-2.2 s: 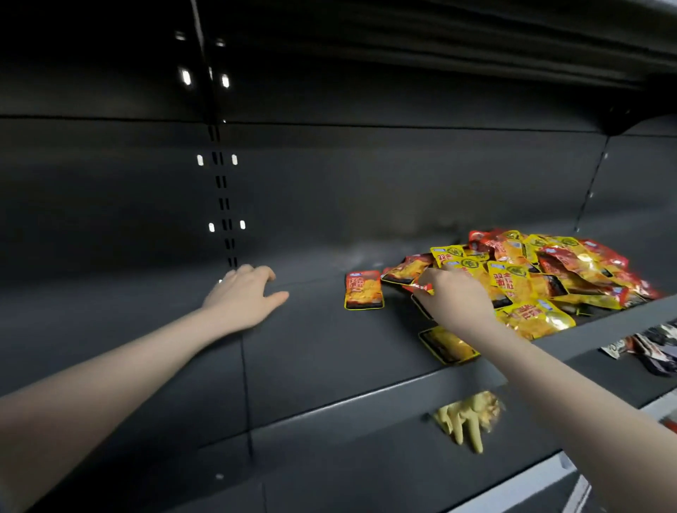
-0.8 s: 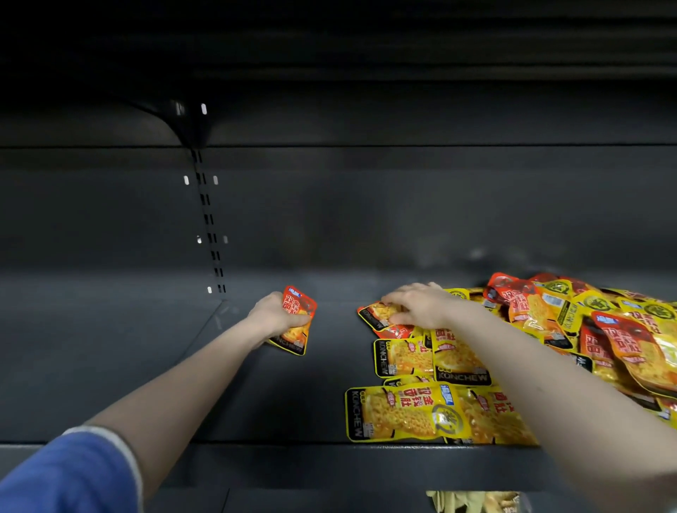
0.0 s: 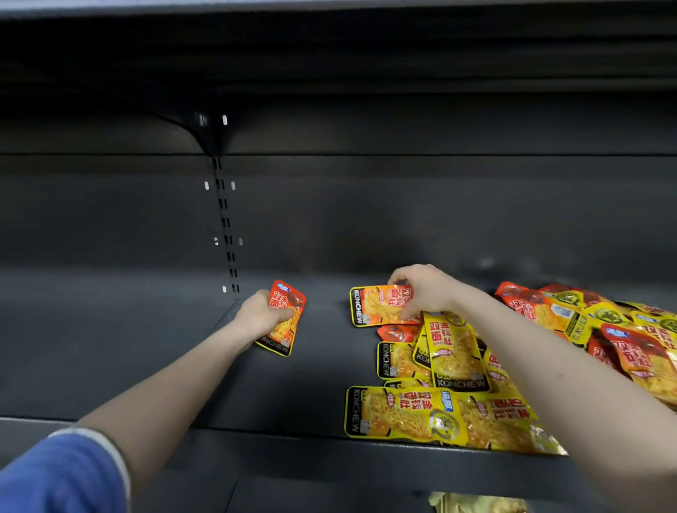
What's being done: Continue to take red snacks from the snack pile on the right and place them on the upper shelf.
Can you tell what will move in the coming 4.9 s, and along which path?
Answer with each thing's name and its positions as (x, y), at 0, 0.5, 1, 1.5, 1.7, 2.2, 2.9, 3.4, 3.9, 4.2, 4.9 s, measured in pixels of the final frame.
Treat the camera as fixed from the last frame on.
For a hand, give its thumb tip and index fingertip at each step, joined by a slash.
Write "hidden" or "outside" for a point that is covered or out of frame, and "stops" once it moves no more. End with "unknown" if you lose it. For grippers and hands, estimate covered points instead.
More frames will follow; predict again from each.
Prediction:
red snack packet: (281, 317) (260, 318) (73, 319) outside outside outside outside outside outside outside outside
red snack packet: (385, 305) (368, 291) (160, 312) outside outside outside outside outside outside outside outside
left hand: (294, 312)/(283, 306) (271, 308)/(260, 302) (105, 307)/(89, 304) outside outside outside outside outside outside outside outside
right hand: (399, 317)/(388, 289) (370, 301)/(378, 294) (206, 320)/(210, 310) (21, 307)/(31, 298) outside/(5, 284) outside outside outside outside outside outside

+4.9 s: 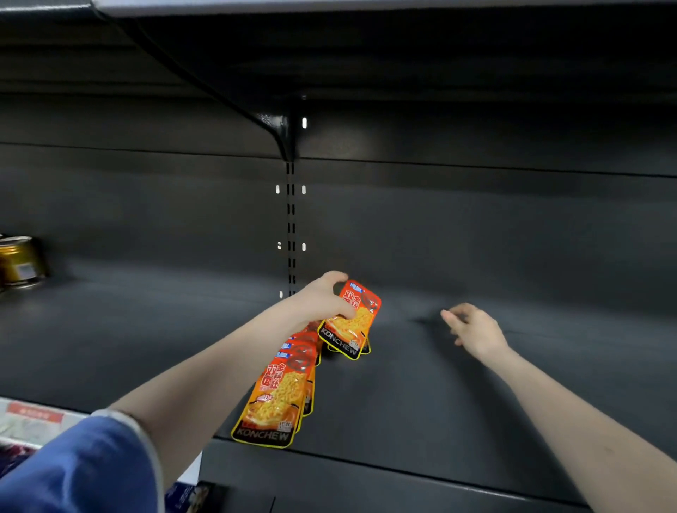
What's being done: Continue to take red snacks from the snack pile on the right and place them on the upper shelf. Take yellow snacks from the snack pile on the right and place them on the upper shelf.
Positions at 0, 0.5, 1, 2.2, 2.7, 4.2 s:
red snack packet: (350, 318) (345, 339) (352, 346) (358, 352) (352, 350) hidden
left hand: (352, 316)/(350, 278) (342, 326)/(356, 292) (359, 327)/(340, 310) (375, 340)/(358, 321) (370, 341)/(364, 318) outside
right hand: (441, 311)/(446, 317) (441, 316)/(442, 321) (438, 329)/(438, 330) (440, 325)/(439, 327) (439, 325)/(438, 326) outside

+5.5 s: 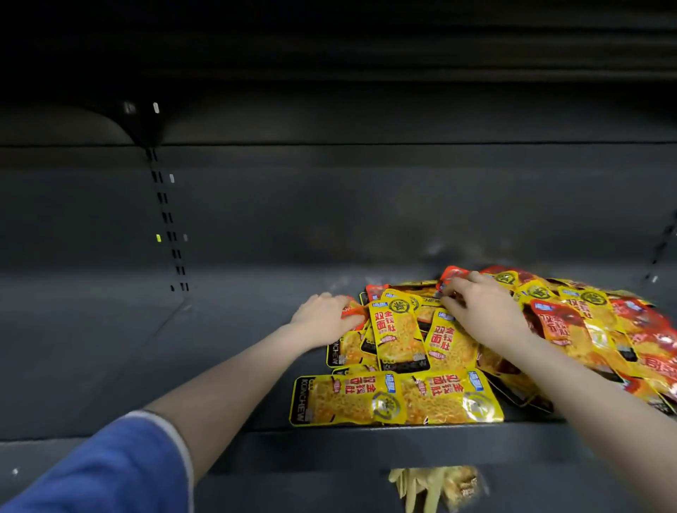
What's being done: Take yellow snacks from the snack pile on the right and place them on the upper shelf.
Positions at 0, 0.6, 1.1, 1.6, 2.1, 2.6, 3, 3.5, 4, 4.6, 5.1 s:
red snack packet: (354, 315) (346, 303) (323, 297) (310, 324) (310, 312) (295, 313) (266, 317) (120, 321) outside outside outside
yellow snack packet: (398, 334) (398, 334) (398, 334) (398, 334) (398, 334) (390, 331) (388, 314) (230, 312) (79, 329) (77, 314) (74, 325)
left hand: (363, 317)/(352, 307) (361, 308)/(330, 289) (319, 301)/(309, 280) (325, 328)/(311, 314) (318, 316)/(309, 304) (305, 319)/(298, 311) (275, 321)/(265, 313) (127, 324)/(115, 316) outside outside outside
right hand: (442, 292)/(444, 286) (438, 287)/(441, 280) (437, 281)/(438, 275) (429, 277)/(429, 274) (427, 284)/(435, 290) (372, 338)/(404, 318) (380, 316)/(393, 292) (217, 316)/(219, 306) (54, 338)/(60, 330) (50, 321)/(57, 311) (34, 325)/(67, 307)

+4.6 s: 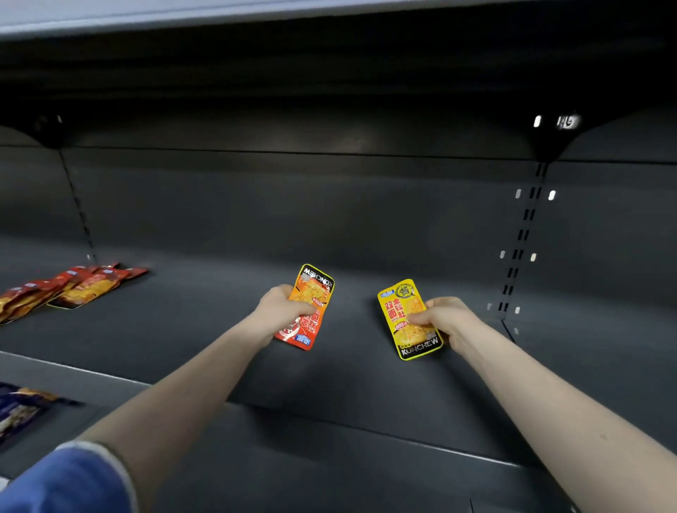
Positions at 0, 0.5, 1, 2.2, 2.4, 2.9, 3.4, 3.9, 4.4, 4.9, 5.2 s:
red snack packet: (306, 307) (256, 298) (241, 298) (214, 294) (176, 300) (103, 298) outside (8, 283) (52, 295) (61, 293) (54, 291)
yellow snack packet: (409, 319) (385, 327) (381, 322) (398, 317) stops
left hand: (316, 311)/(310, 303) (273, 305)/(270, 298) (262, 304)/(259, 298) (236, 300)/(237, 295) (200, 305)/(200, 300) (125, 306)/(129, 296) (43, 271)/(51, 254) (66, 266)/(72, 262) (95, 277)/(113, 270) (106, 279)/(122, 272) (101, 278)/(114, 273)
right hand: (406, 325)/(412, 317) (379, 325)/(395, 311) (374, 311)/(392, 308) (363, 289)/(374, 284) (319, 299)/(329, 295) (246, 296)/(255, 294) (187, 288)/(201, 287) (181, 295)/(193, 297) stops

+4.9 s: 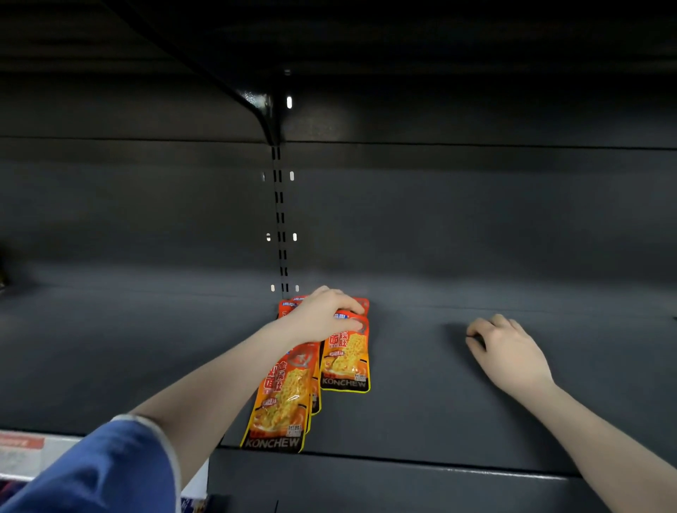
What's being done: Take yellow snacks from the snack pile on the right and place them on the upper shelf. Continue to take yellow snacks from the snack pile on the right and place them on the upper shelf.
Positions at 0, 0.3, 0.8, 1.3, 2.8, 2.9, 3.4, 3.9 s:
left hand: (361, 321)/(365, 308) (362, 321)/(362, 311) (367, 315)/(366, 307) (530, 319)/(510, 301) outside outside outside outside
right hand: (468, 330)/(470, 327) (468, 330)/(470, 327) (477, 333)/(478, 330) outside outside outside outside outside

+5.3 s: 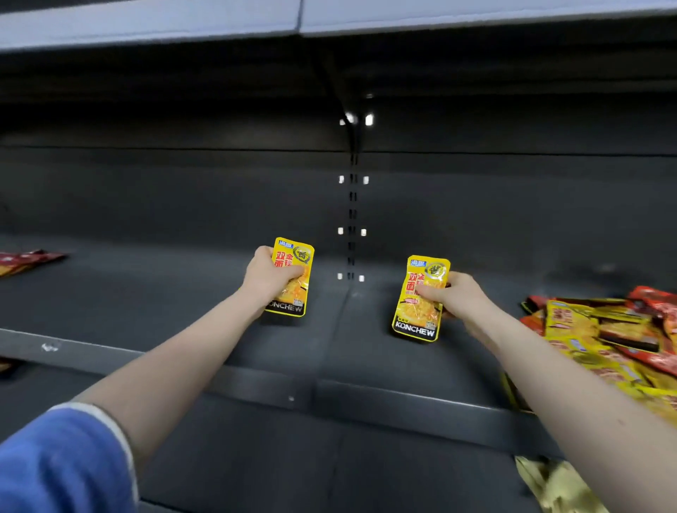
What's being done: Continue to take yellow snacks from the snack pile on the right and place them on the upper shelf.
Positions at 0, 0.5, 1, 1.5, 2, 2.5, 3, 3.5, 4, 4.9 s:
yellow snack packet: (289, 277) (184, 276) (188, 281) (204, 282) (233, 299) (242, 312) (235, 311) stops
yellow snack packet: (421, 297) (266, 296) (243, 297) (245, 299) (256, 289) stops
left hand: (301, 267)/(282, 258) (197, 270)/(191, 268) (197, 273)/(191, 271) (212, 276)/(213, 277) (242, 291)/(238, 291) (249, 293)/(230, 292) (246, 283)/(229, 281) (314, 295)/(298, 285) (418, 306)/(395, 291) (579, 359)/(526, 340)
right hand: (415, 289)/(418, 286) (271, 290)/(271, 287) (246, 292)/(255, 296) (252, 286)/(266, 300) (343, 285)/(348, 299) (352, 291)/(357, 300) (379, 294)/(388, 300) (464, 333)/(477, 333) (607, 333)/(617, 330) outside

